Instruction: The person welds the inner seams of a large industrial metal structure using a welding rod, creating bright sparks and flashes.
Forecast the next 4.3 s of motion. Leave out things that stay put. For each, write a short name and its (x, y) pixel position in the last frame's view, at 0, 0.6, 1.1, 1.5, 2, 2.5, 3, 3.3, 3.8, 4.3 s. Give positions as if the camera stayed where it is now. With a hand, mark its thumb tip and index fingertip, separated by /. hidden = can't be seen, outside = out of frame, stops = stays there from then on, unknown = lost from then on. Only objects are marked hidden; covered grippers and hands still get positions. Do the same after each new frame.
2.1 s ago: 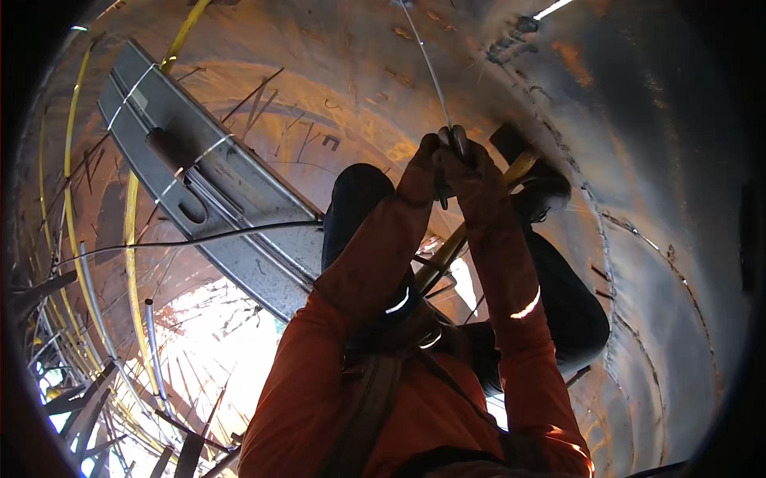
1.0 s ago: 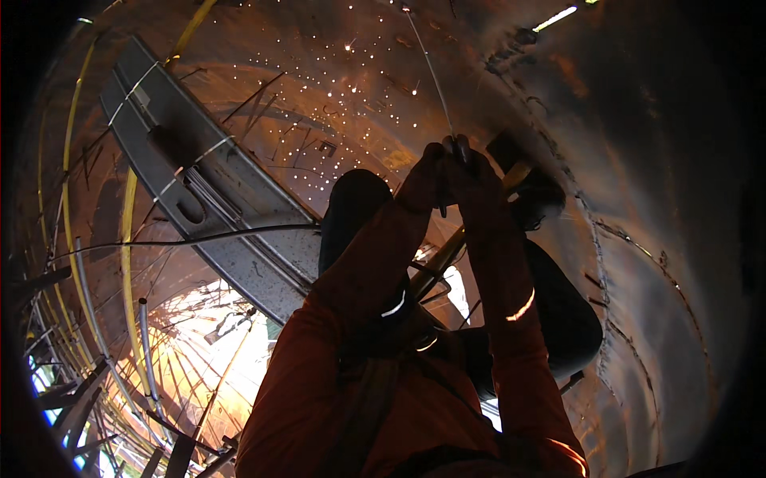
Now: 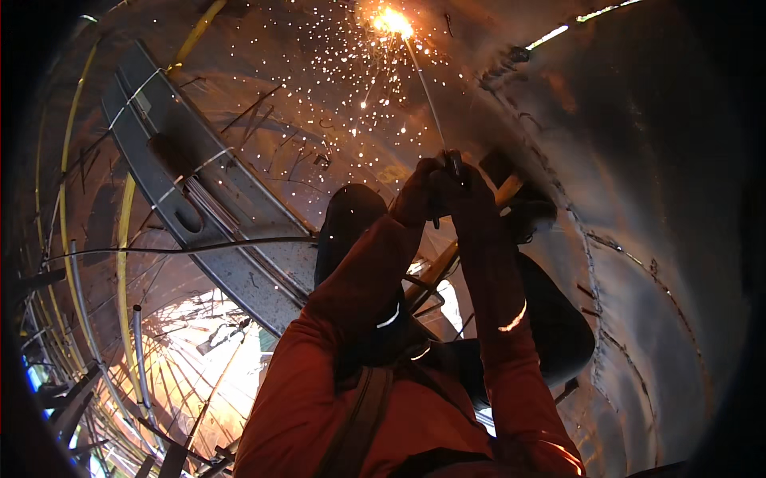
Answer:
electrode holder with welding rod: (451, 164) (449, 158) (449, 159) (449, 161) (449, 159) (450, 161) (448, 160) (450, 169) (438, 150) (427, 152)
left hand: (426, 172)/(440, 174) (432, 163)/(445, 166) (426, 160)/(441, 166) (422, 160)/(442, 170) (424, 163)/(440, 164) (421, 165)/(440, 165) (429, 164)/(442, 170) (431, 170)/(450, 173) (469, 200)/(482, 181) (459, 217)/(467, 184)

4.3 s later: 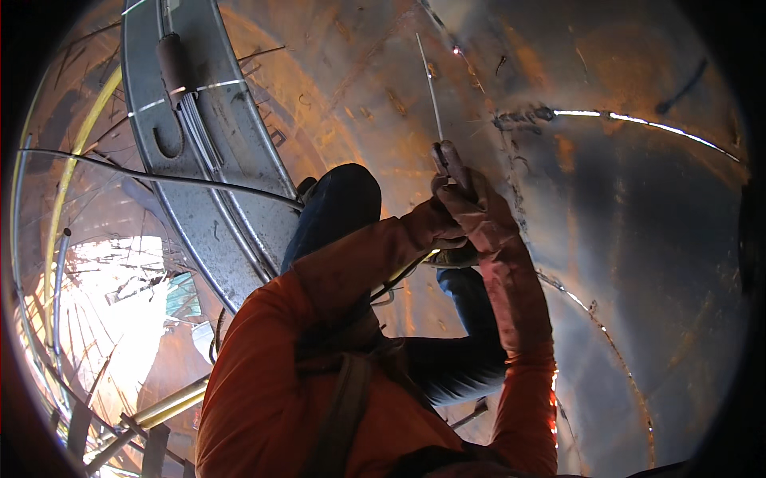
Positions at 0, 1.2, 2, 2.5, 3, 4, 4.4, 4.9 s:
electrode holder with welding rod: (448, 159) (459, 180) (460, 180) (460, 181) (459, 184) (461, 180) stops
left hand: (463, 223)/(477, 197) (481, 191)/(486, 188) (482, 188)/(493, 196) (480, 207)/(487, 201) (483, 201)/(489, 203) (484, 216)/(488, 201) (482, 198)/(488, 199) (484, 213)/(488, 208)
right hand: (445, 178)/(446, 172) (482, 187)/(460, 183) (468, 190)/(455, 188) (476, 188)/(462, 186) (475, 191)/(461, 189) (470, 195)/(463, 191) (478, 185)/(464, 181) (470, 182)/(464, 180)

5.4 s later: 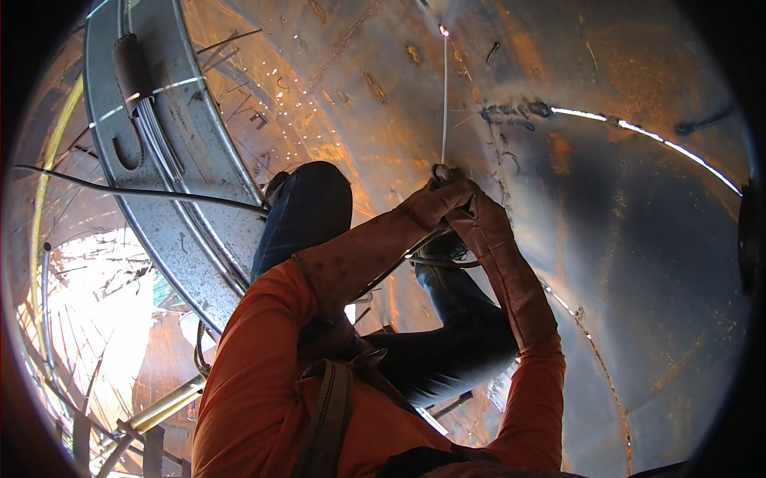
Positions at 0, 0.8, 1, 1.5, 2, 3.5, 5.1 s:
left hand: (465, 194)/(473, 194) (469, 189)/(477, 188) (466, 191)/(471, 200) (463, 188)/(471, 199) (467, 192)/(474, 193) (465, 204)/(472, 194) (459, 202)/(458, 198)

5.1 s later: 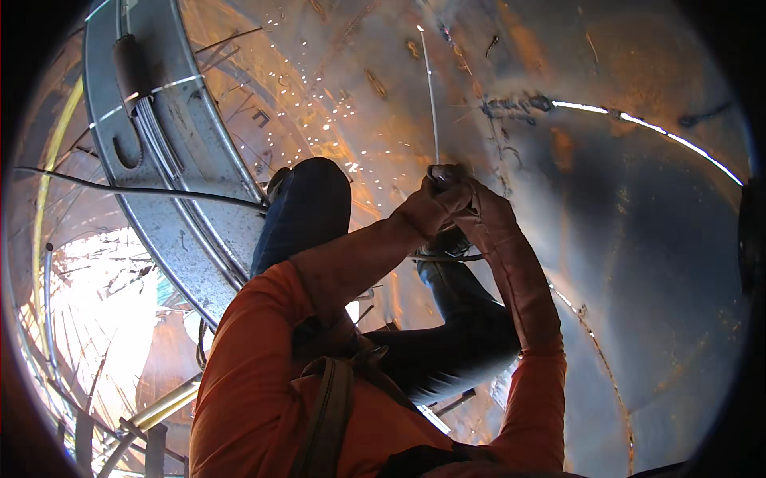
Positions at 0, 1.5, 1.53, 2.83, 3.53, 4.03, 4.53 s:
left hand: (460, 198)/(458, 194) (467, 189)/(470, 193) (468, 190)/(471, 194) (467, 186)/(470, 178) (467, 185)/(467, 187) stops
right hand: (467, 179)/(449, 175) (471, 177)/(455, 171) (470, 179)/(455, 172) (467, 170)/(449, 169) (461, 161)/(444, 161) (468, 168)/(451, 164) unknown

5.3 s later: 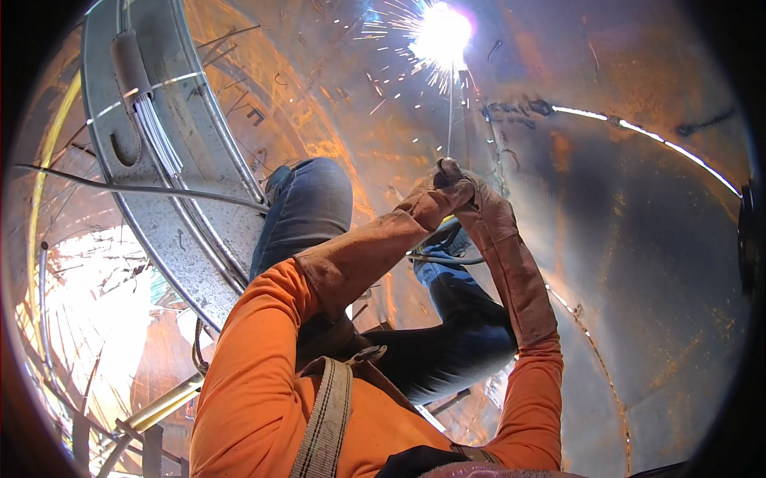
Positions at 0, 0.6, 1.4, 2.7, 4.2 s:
left hand: (463, 191)/(460, 192) (460, 189)/(460, 177) (464, 187)/(462, 191) (468, 187)/(466, 184) (461, 184)/(463, 179)

